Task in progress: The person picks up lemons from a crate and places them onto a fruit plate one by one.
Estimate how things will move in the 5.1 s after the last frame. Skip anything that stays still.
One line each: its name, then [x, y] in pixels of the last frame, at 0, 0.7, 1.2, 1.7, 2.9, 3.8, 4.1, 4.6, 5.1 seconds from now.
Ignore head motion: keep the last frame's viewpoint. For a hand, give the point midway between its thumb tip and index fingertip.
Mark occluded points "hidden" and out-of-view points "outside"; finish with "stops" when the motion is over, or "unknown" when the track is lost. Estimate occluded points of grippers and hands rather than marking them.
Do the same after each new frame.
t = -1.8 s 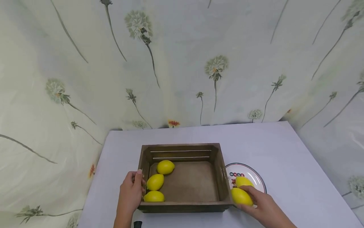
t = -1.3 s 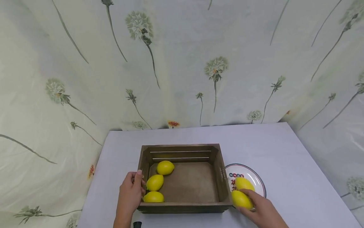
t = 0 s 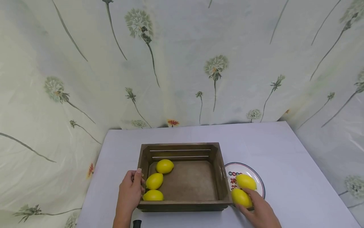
right hand: [243, 195] [247, 195] [252, 190] [248, 174] [204, 163] [169, 180] [165, 184] [164, 191] [161, 194]

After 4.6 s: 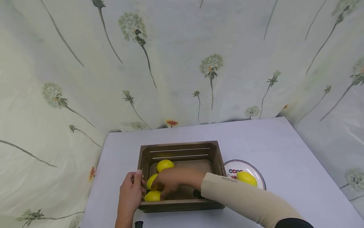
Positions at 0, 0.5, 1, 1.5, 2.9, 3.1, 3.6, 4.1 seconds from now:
yellow lemon: [154, 197] [154, 197] [153, 197] [153, 196] [155, 193] [156, 192] [161, 192] [165, 189]
right hand: [165, 191] [162, 194] [162, 195] [164, 195] [165, 191] [167, 189] [170, 189] [174, 186]

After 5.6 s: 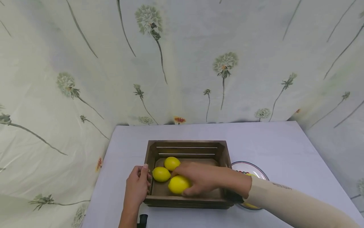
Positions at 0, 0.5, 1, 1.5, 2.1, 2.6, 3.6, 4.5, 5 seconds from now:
yellow lemon: [179, 185] [185, 186] [192, 186] [201, 186] [217, 183] [227, 183] [243, 173] [240, 176] [238, 180]
right hand: [184, 182] [189, 184] [197, 184] [206, 184] [221, 182] [231, 183] [245, 172] [240, 175] [237, 177]

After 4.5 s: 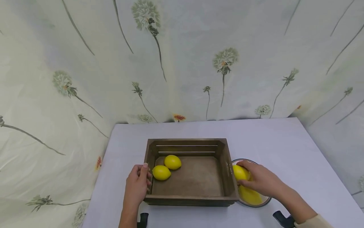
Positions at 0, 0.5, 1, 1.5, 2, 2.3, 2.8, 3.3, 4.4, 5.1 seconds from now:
right hand: [241, 172] [238, 174] [237, 176] [237, 175] [237, 174] [238, 171] [239, 168] [239, 159] [228, 147] [211, 149]

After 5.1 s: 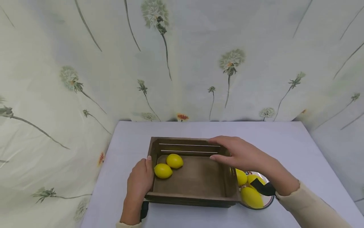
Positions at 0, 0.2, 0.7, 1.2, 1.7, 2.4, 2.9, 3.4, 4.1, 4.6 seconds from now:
right hand: [214, 149] [203, 152] [186, 163] [179, 167] [177, 165] [179, 164] [182, 165] stops

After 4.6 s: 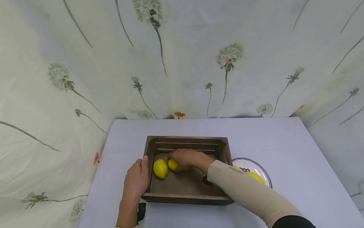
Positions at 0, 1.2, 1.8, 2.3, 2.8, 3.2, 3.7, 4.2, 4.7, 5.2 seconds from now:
yellow lemon: [173, 164] [173, 163] [172, 162] [169, 161] [167, 159] [164, 158] [164, 161] [170, 166] [176, 173] [184, 176]
right hand: [181, 164] [180, 163] [180, 162] [176, 162] [173, 158] [171, 157] [170, 159] [174, 164] [181, 171] [189, 174]

